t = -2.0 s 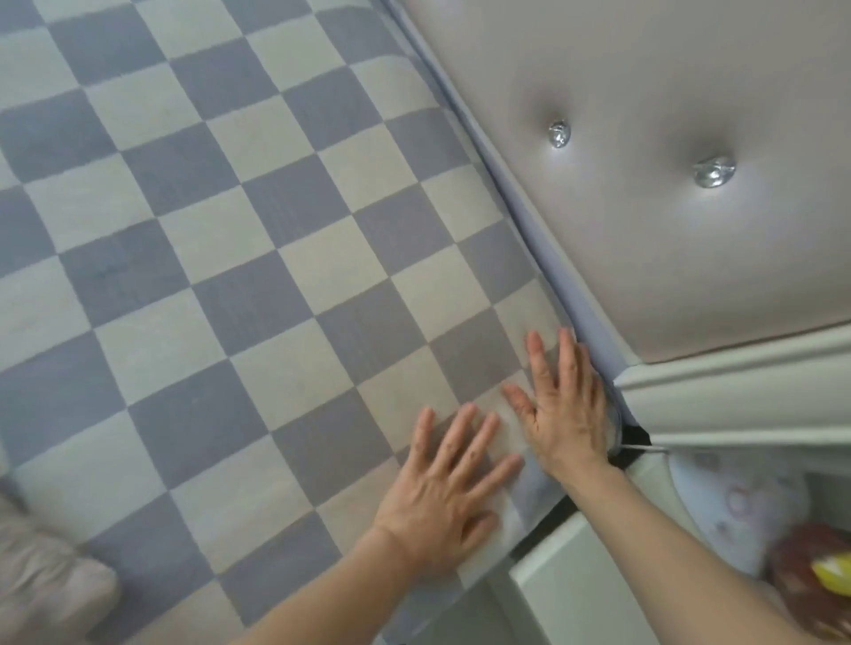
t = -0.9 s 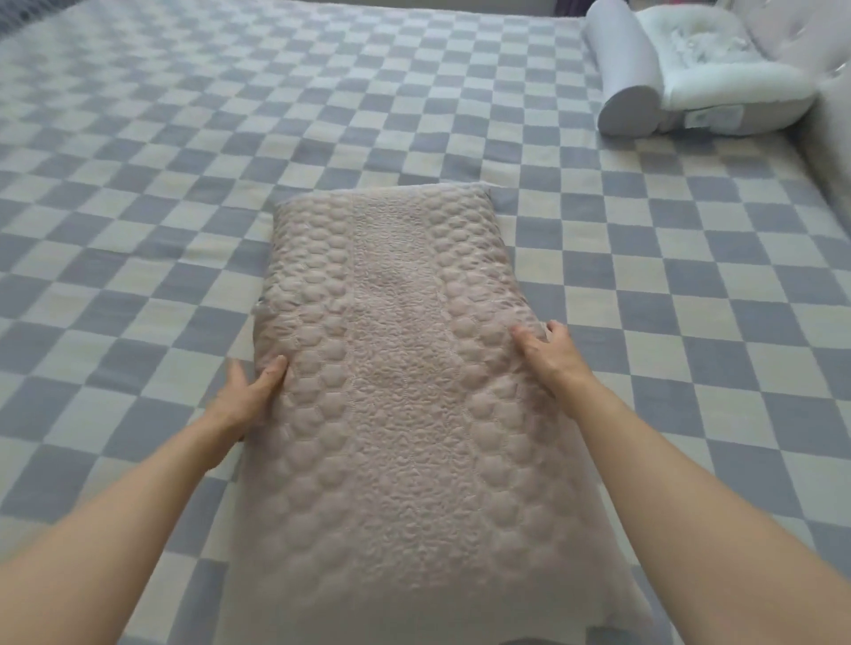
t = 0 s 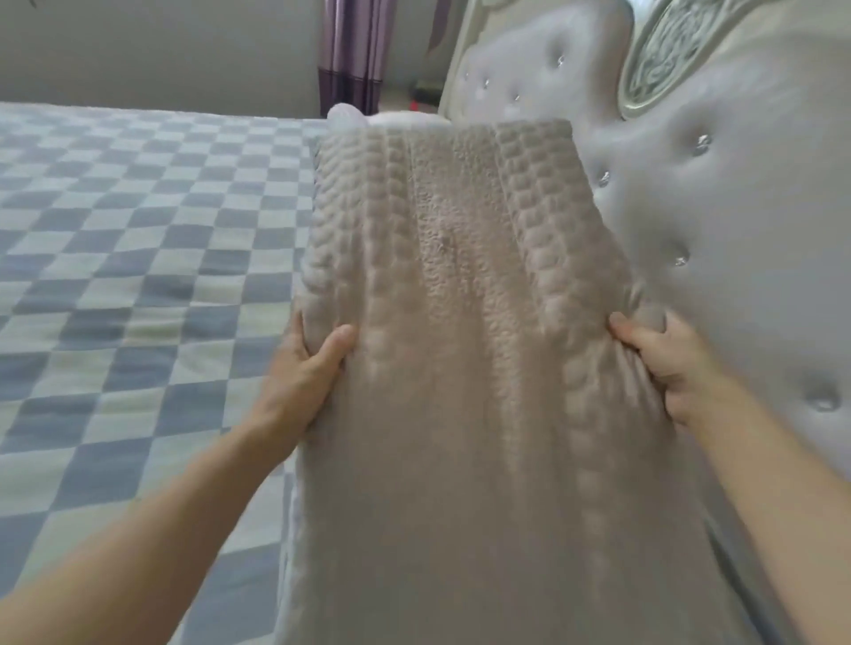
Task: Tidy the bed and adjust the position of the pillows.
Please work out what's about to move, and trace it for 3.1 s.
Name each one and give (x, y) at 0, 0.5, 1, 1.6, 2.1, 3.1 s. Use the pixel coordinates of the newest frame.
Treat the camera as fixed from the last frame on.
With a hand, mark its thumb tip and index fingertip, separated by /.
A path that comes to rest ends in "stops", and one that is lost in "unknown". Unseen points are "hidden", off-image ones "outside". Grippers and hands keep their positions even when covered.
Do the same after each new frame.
pink quilted pillow: (479, 352) (508, 412) (529, 437) (532, 426) (485, 351) (471, 344)
left hand: (356, 323)/(331, 296) (411, 454)/(391, 463) (435, 535)/(394, 520) (411, 532)/(388, 567) (351, 340)/(358, 353) (372, 332)/(350, 306)
right hand: (601, 313)/(614, 300) (638, 472)/(649, 490) (714, 457)/(722, 438) (557, 512)/(542, 478) (431, 296)/(458, 285) (510, 308)/(530, 286)

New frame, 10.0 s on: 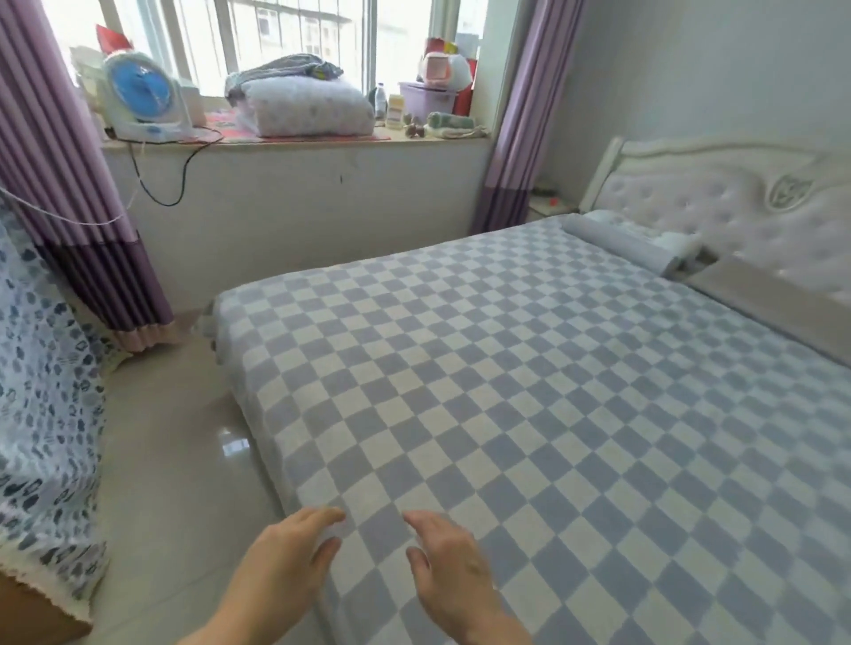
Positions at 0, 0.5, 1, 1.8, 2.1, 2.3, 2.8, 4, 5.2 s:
white and grey cat pillow: (630, 239) (630, 239) (630, 239) (630, 239) (630, 239) (630, 239) (630, 239) (630, 239) (606, 214)
left hand: (341, 526)/(352, 502) (230, 339)/(250, 344) (226, 253)/(239, 254) (226, 180)/(238, 191) (265, 172)/(273, 180) (292, 174)/(302, 183) (381, 172)/(387, 176) (538, 163)/(543, 166) (595, 179)/(599, 182)
right hand: (408, 542)/(399, 500) (288, 362)/(297, 347) (264, 278)/(271, 270) (253, 218)/(264, 218) (278, 204)/(290, 204) (305, 203)/(316, 203) (381, 184)/(391, 184) (540, 175)/(547, 177) (590, 171)/(586, 171)

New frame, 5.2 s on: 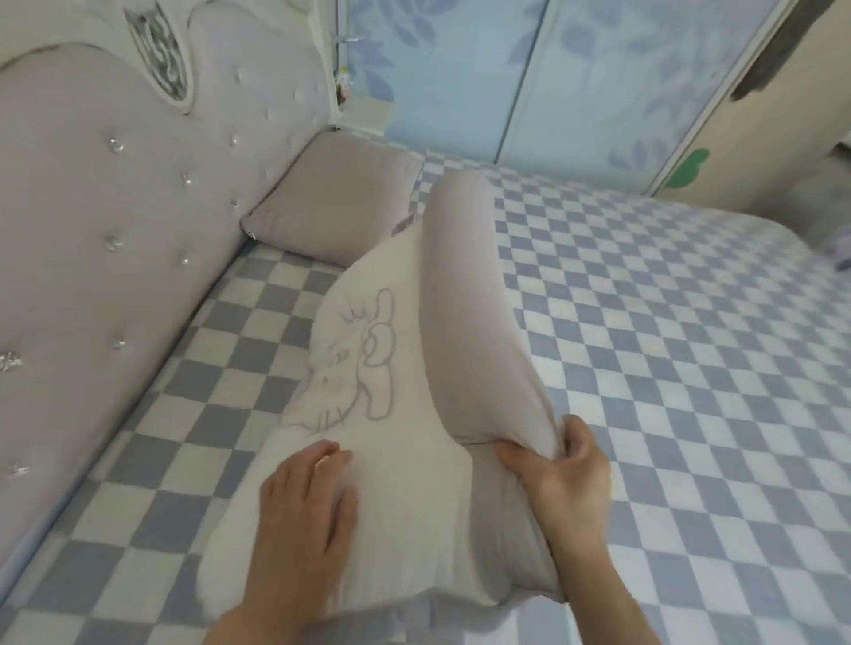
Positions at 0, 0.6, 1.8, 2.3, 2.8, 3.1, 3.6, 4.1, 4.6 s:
white and grey cat pillow: (406, 399) outside hidden hidden hidden hidden hidden hidden hidden
left hand: (350, 481)/(348, 454) (560, 521)/(557, 518) (80, 555)/(65, 549) (1, 605)/(11, 554) (119, 532)/(130, 486) (235, 406)/(223, 391) (221, 365)/(199, 356) (199, 389)/(177, 382) (164, 524)/(161, 488)
right hand: (509, 447)/(545, 453) (770, 572)/(771, 591) (127, 494)/(131, 490) (81, 477)/(92, 476) (142, 460)/(135, 449) (450, 397)/(472, 394) (398, 311)/(412, 304) (236, 343)/(241, 334) outside

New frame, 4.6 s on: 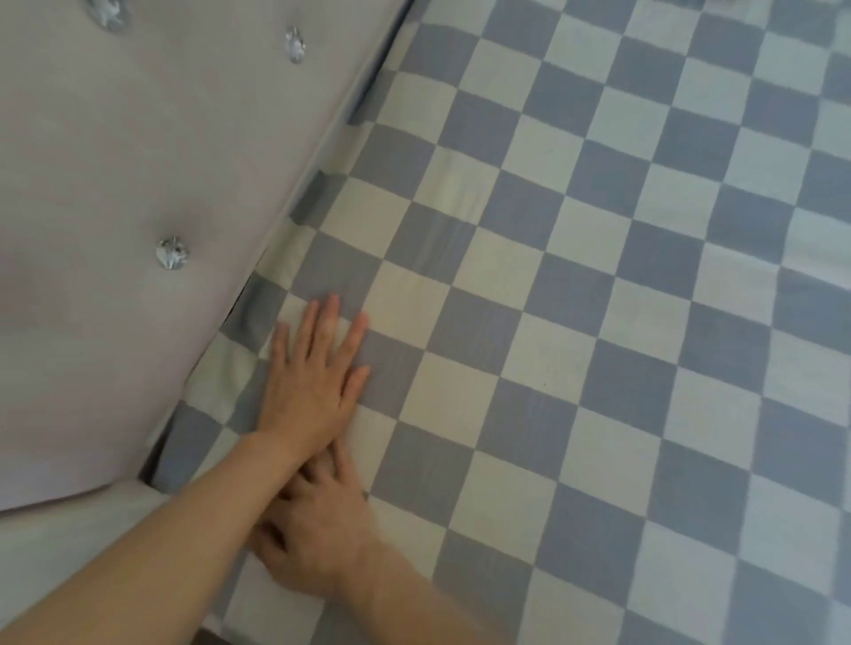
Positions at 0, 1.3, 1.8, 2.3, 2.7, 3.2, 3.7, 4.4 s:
white and grey cat pillow: hidden outside outside hidden hidden outside (639, 210) (552, 185)
left hand: (365, 365)/(356, 313) (776, 634)/(803, 576) outside outside outside outside (383, 184)/(321, 183) (307, 226)/(292, 181)
right hand: (256, 519)/(255, 482) outside outside outside unknown

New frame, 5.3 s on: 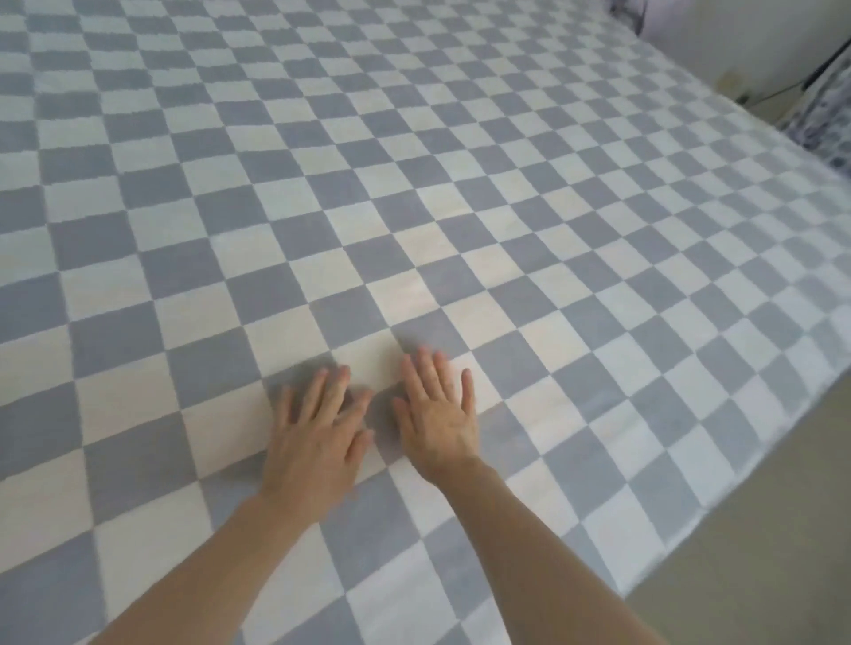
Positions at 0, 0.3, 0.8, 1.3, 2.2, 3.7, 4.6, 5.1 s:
left hand: (361, 432)/(355, 403) (538, 524)/(530, 463) (598, 331)/(559, 329) (765, 343)/(733, 322) outside/(825, 257) outside/(847, 213) outside outside
right hand: (402, 383)/(416, 345) (692, 470)/(721, 441) (749, 406)/(773, 390) (803, 331)/(784, 335) outside outside outside outside

